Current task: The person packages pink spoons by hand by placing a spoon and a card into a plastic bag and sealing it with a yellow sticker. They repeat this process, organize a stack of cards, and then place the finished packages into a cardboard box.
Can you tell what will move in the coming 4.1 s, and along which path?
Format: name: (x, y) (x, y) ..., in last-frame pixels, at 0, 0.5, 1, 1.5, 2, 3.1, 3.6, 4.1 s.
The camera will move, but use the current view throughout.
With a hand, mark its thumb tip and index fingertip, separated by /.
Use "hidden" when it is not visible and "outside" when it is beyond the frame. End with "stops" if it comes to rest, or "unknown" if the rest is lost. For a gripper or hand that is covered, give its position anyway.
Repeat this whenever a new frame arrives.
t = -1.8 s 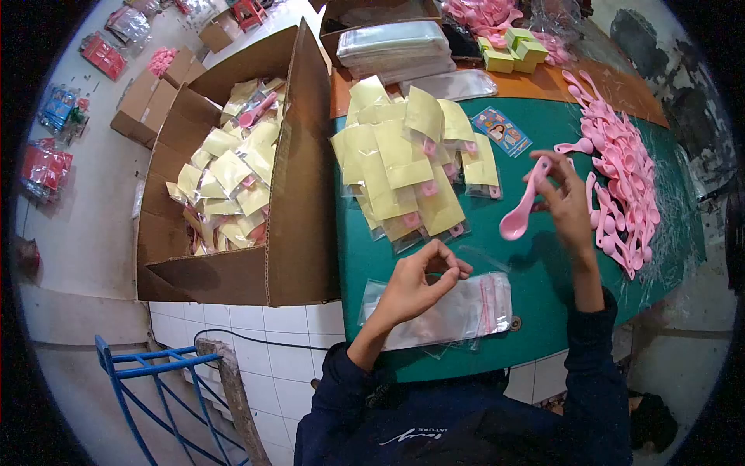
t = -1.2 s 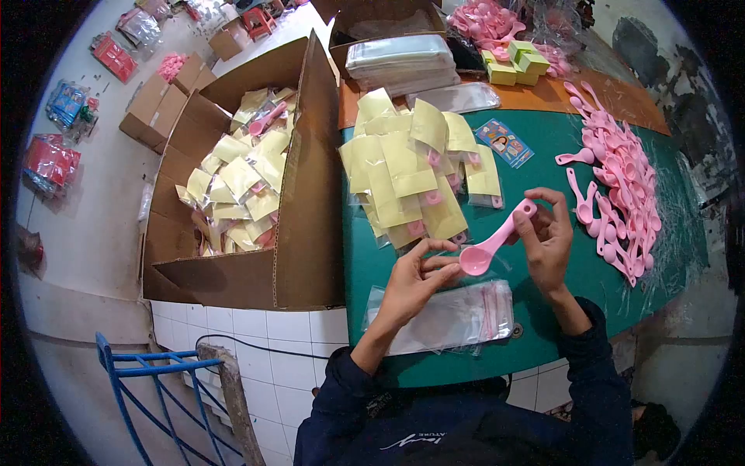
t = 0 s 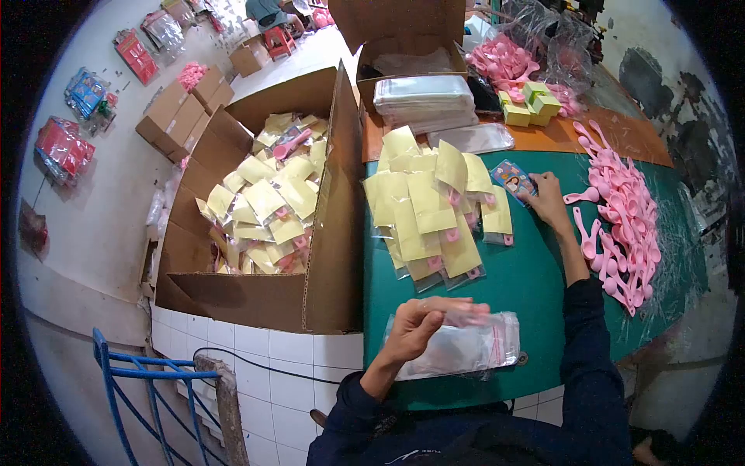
pink plastic spoon: (466, 317) (448, 307) (463, 322) (450, 358) (444, 382) (432, 357) (437, 362) (436, 362)
clear plastic bag: (460, 317) (454, 293) (467, 307) (458, 345) (449, 375) (422, 341) (423, 342) (426, 346)
picture card with yellow back: (513, 181) (513, 187) (488, 298) (457, 340) (442, 372) (417, 325) stops
left hand: (438, 312)/(466, 305) (428, 282)/(450, 277) (462, 303)/(471, 283) (438, 357)/(427, 295) (424, 386)/(422, 345) (402, 394)/(388, 357) (407, 388)/(393, 351) (408, 390)/(428, 388)
right hand: (520, 193)/(529, 176) (533, 179)/(529, 162) (499, 289)/(493, 268) (476, 333)/(473, 322) (467, 371)/(467, 360) (417, 405)/(416, 393) (421, 414)/(422, 404) (648, 216)/(654, 204)

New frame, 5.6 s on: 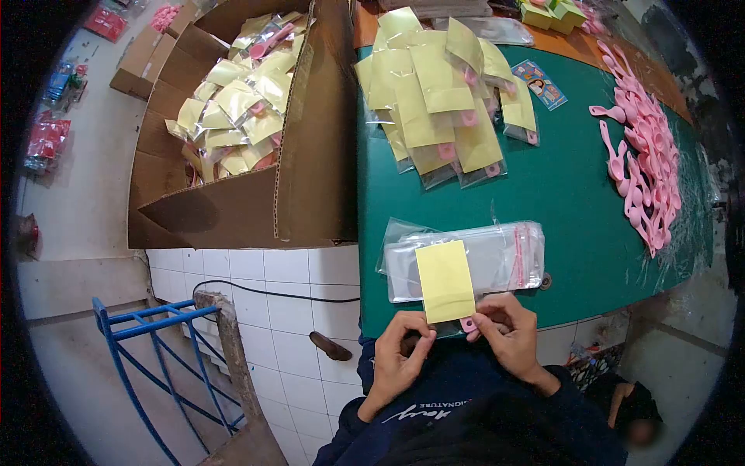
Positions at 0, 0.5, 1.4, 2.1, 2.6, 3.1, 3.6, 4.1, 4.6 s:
pink plastic spoon: (468, 324) (509, 180) hidden hidden hidden hidden hidden hidden hidden
clear plastic bag: (446, 288) (473, 127) (530, 137) stops
picture card with yellow back: (445, 281) (466, 119) (525, 135) stops
pink plastic spoon: (608, 112) (608, 112) (608, 112) (607, 95) (538, 210) (553, 183) (531, 202) (484, 224) (482, 226)
clear plastic bag: hidden hidden (489, 249) (500, 214) (491, 244) (494, 223) (491, 223) (492, 207) (491, 215)
left hand: (430, 336)/(429, 323) (461, 198)/(449, 143) (476, 256)/(479, 229) (489, 224)/(485, 210) (485, 261)/(487, 251) (488, 223)/(476, 200) (492, 213)/(492, 187) (467, 188)/(487, 193) (449, 196)/(472, 193)
right hand: (475, 319)/(476, 305) (530, 203)/(530, 155) (514, 228)/(508, 218) (605, 106)/(600, 90) (552, 194)/(545, 171) (594, 173)/(591, 147) (560, 186)/(556, 158) (550, 84)/(536, 77) (559, 83)/(566, 69)

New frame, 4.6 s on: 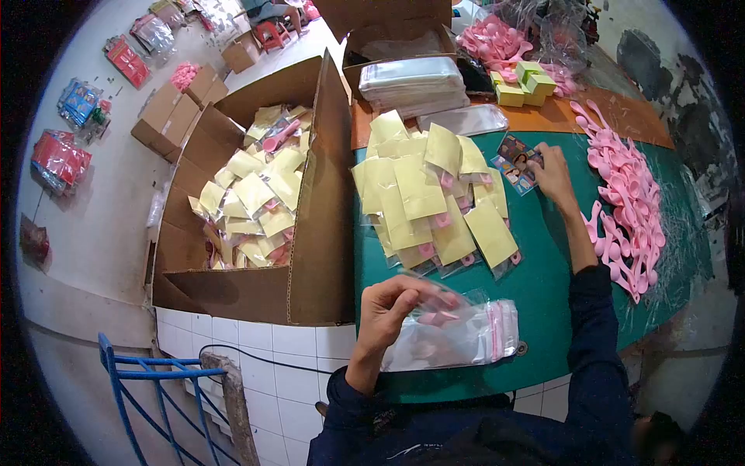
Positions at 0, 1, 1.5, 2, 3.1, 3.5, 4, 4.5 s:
pink plastic spoon: (440, 315) (447, 304) (439, 314) (430, 323) (434, 342) (436, 349) (435, 348) (441, 355)
clear plastic bag: (448, 305) (453, 295) (467, 297) (451, 304) (444, 279) (421, 333) (420, 333) (427, 343)
picture card with yellow back: (517, 157) (491, 269) (473, 289) (451, 292) (431, 278) (413, 320) (413, 320) (418, 325)
left hand: (414, 294)/(434, 289) (441, 279)/(452, 274) (457, 301)/(450, 251) (436, 296)/(415, 245) (413, 316)/(373, 272) (413, 380)/(398, 343) (404, 379)/(388, 345) (417, 384)/(422, 359)
right hand: (531, 163)/(536, 147) (521, 257)/(492, 242) (477, 296)/(474, 278) (472, 282)/(476, 271) (459, 293)/(463, 280) (448, 383)/(442, 365) (428, 396)/(429, 390) (520, 386)/(519, 370)

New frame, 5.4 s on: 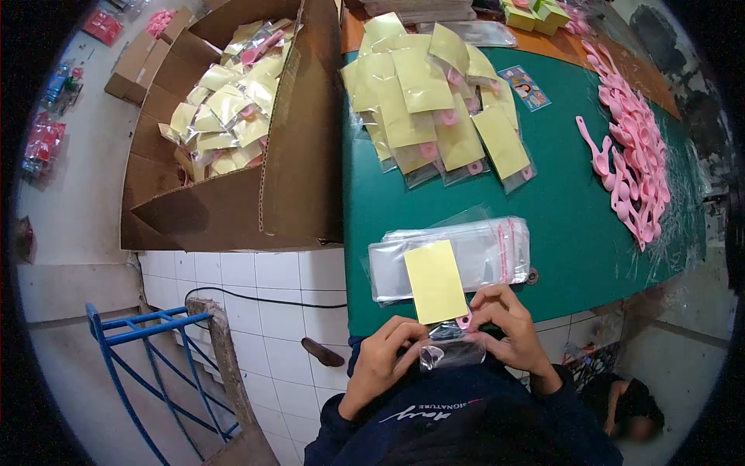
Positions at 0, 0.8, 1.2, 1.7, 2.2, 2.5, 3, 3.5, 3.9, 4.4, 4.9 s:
clear plastic bag: (440, 298) (433, 293) (462, 191) (481, 96) stops
picture card with yellow back: (435, 282) (432, 287) (461, 187) (481, 92) stops
pink plastic spoon: (594, 147) (594, 147) (594, 147) (580, 130) (521, 162) (507, 177) (502, 183) (567, 173) (544, 219) (542, 222) (524, 210)
clear plastic bag: hidden hidden hidden (471, 230) (460, 202) (461, 203) (471, 209) (481, 200) (489, 216) (492, 221) (493, 202)
left hand: (425, 343)/(422, 333) (424, 339)/(416, 332) (455, 255)/(450, 205) (467, 223)/(455, 207) (463, 197)/(454, 183) (464, 198)/(460, 181) (463, 198)/(471, 191) (462, 208)/(470, 206) (478, 233)/(482, 237) (480, 238)/(483, 242) (477, 214)/(480, 225)
right hand: (469, 337)/(473, 327) (462, 315)/(467, 304) (541, 240)/(542, 204) (579, 135)/(586, 130) (553, 133)/(539, 122) (534, 149)/(523, 138) (527, 156)/(522, 143) (569, 136)/(566, 123) (516, 216)/(505, 195) (515, 223)/(511, 210) (673, 108)/(679, 96)

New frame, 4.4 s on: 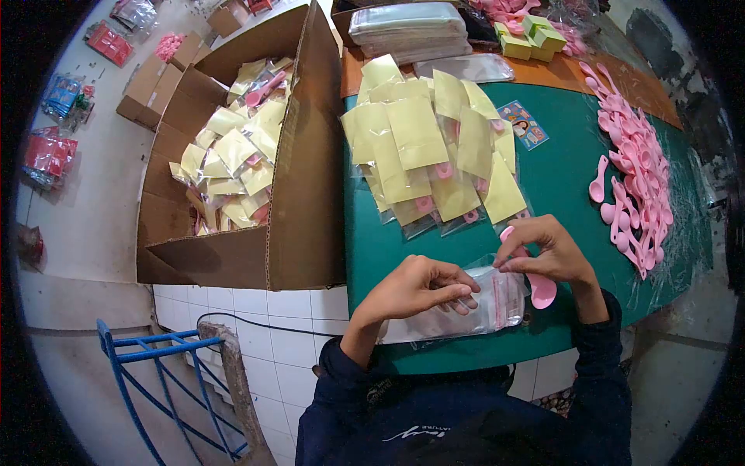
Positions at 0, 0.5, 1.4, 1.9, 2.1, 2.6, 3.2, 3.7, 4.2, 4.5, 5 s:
pink plastic spoon: (531, 273) (512, 265) (469, 249) (445, 265) (439, 280) (425, 272) (439, 268) (447, 269) (446, 287) (446, 277) (445, 262)
clear plastic bag: (482, 274) (482, 257) (466, 257) (438, 263) (434, 287) (443, 252) (450, 252) (455, 256) (464, 264) (463, 271) (452, 244)
picture card with yellow back: (524, 125) (524, 125) (524, 125) (524, 125) (522, 122) (496, 190) (494, 224) (497, 249) (470, 261) (455, 264) (440, 237)
left hand: (470, 291)/(475, 292) (466, 270)/(471, 278) (451, 249)/(465, 243) (407, 255)/(430, 254) (397, 274)/(415, 272) (416, 227)/(431, 217) (430, 233)/(448, 228) (451, 246)/(459, 235) (458, 260)/(452, 201) (468, 266)/(453, 199) (413, 273)/(390, 206)
right hand: (504, 276)/(500, 263) (673, 128)/(679, 113) (482, 222)/(496, 193) (522, 126)/(526, 100) (527, 140)/(541, 118) (527, 187)/(507, 152) (534, 224)/(511, 189) (539, 245)/(510, 226) (503, 262)/(489, 231) (477, 270)/(458, 245) (483, 230)/(483, 218)

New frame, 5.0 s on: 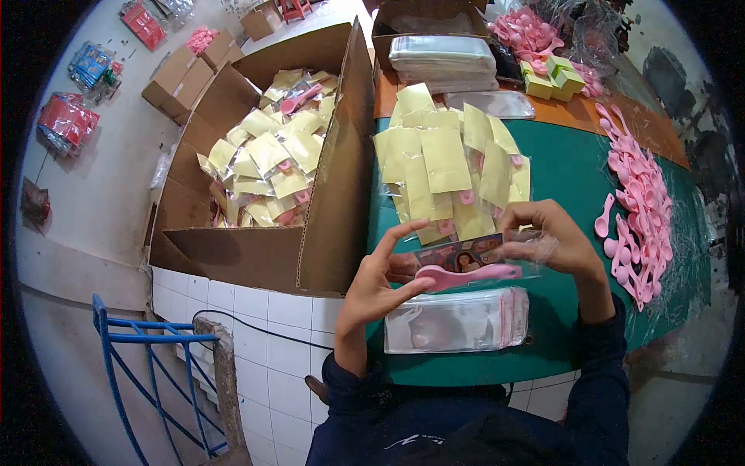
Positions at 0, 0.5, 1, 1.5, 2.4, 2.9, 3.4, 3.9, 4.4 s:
pink plastic spoon: (466, 276) (463, 297) (461, 314) (458, 329) (461, 348) (476, 364) (470, 372) (474, 367) hidden
clear plastic bag: (471, 262) (453, 292) (446, 313) (445, 307) (444, 331) (454, 338) (451, 340) (456, 330) (477, 169)
picture card with yellow back: (461, 255) (449, 271) (442, 291) (442, 294) (443, 311) (453, 330) (451, 334) (455, 325) (477, 164)
left hand: (434, 286)/(419, 223) (431, 324)/(405, 279) (433, 371)/(414, 328) (422, 364)/(412, 326) (424, 374)/(440, 374) (441, 388)/(438, 378) (437, 380)/(432, 374) (439, 371)/(442, 339) (445, 164)/(407, 134)
right hand: (500, 251)/(500, 241) (485, 333)/(468, 304) (455, 340)/(452, 321) (437, 386)/(437, 370) (462, 369)/(462, 351) (481, 376)/(484, 367) (478, 364)/(482, 360) (481, 360)/(484, 327) (477, 173)/(515, 128)

